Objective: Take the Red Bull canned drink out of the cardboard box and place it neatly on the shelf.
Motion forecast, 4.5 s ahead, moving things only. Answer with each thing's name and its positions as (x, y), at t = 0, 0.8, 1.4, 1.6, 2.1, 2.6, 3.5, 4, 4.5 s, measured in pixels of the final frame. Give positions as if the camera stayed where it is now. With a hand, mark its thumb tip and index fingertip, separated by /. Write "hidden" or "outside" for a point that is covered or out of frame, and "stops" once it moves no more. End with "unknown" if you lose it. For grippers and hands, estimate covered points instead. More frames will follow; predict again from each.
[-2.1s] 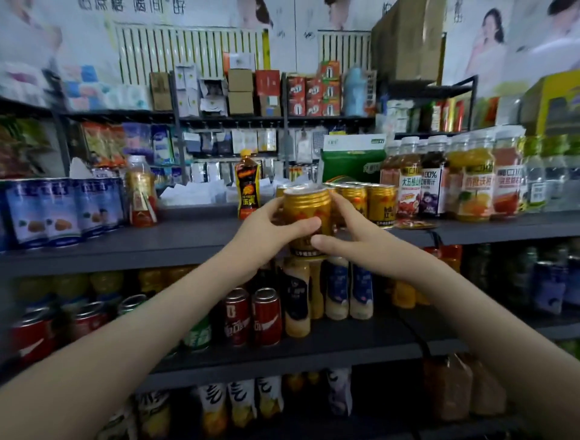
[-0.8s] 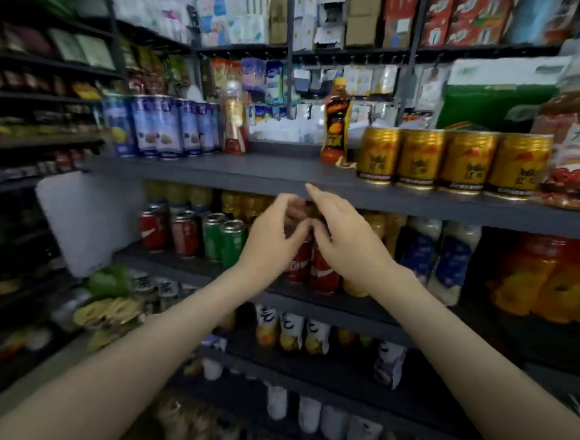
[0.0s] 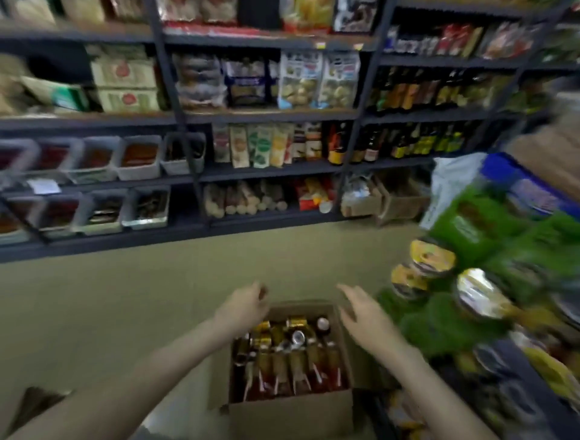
gold Red Bull can: hidden (273, 328) (273, 328) (273, 328) (273, 328) (275, 326) (230, 328) (227, 329) (233, 294)
gold Red Bull can: hidden (257, 328) (257, 328) (257, 328) (257, 328) (257, 328) (255, 331) (258, 331) (259, 302)
left hand: (268, 298)/(265, 290) (252, 337)/(251, 330) (257, 346)/(255, 339) (257, 349)/(254, 341) (247, 349)/(249, 326) (252, 349)/(252, 325) (230, 329)/(230, 331) (229, 329)/(228, 336) (232, 296)/(237, 301)
right hand: (338, 303)/(335, 280) (289, 339)/(288, 324) (284, 337)/(291, 325) (286, 338)/(292, 324) (283, 340)/(274, 318) (283, 339)/(275, 317) (244, 334)/(260, 321) (249, 336)/(265, 320) (255, 309)/(260, 286)

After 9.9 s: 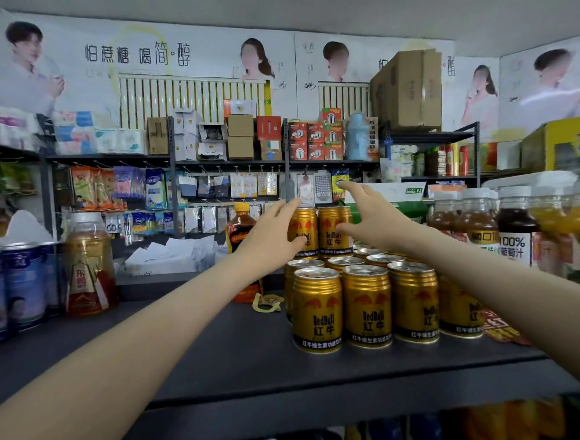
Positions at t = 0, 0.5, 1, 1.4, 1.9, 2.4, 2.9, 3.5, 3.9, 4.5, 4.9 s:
left hand: (307, 233)/(299, 193) (180, 330)/(177, 282) unknown
right hand: (334, 223)/(337, 180) (183, 322)/(179, 294) unknown

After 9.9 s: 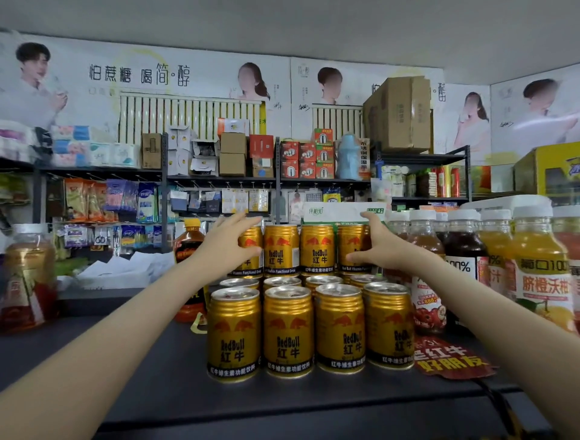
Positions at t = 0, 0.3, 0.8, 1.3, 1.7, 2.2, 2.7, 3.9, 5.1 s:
gold Red Bull can: (354, 248) (340, 258) stops
left hand: (263, 246)/(261, 212) (257, 240)/(263, 227) (117, 316)/(124, 310) unknown
right hand: (344, 258)/(358, 213) (361, 224)/(364, 206) (170, 291)/(169, 284) unknown

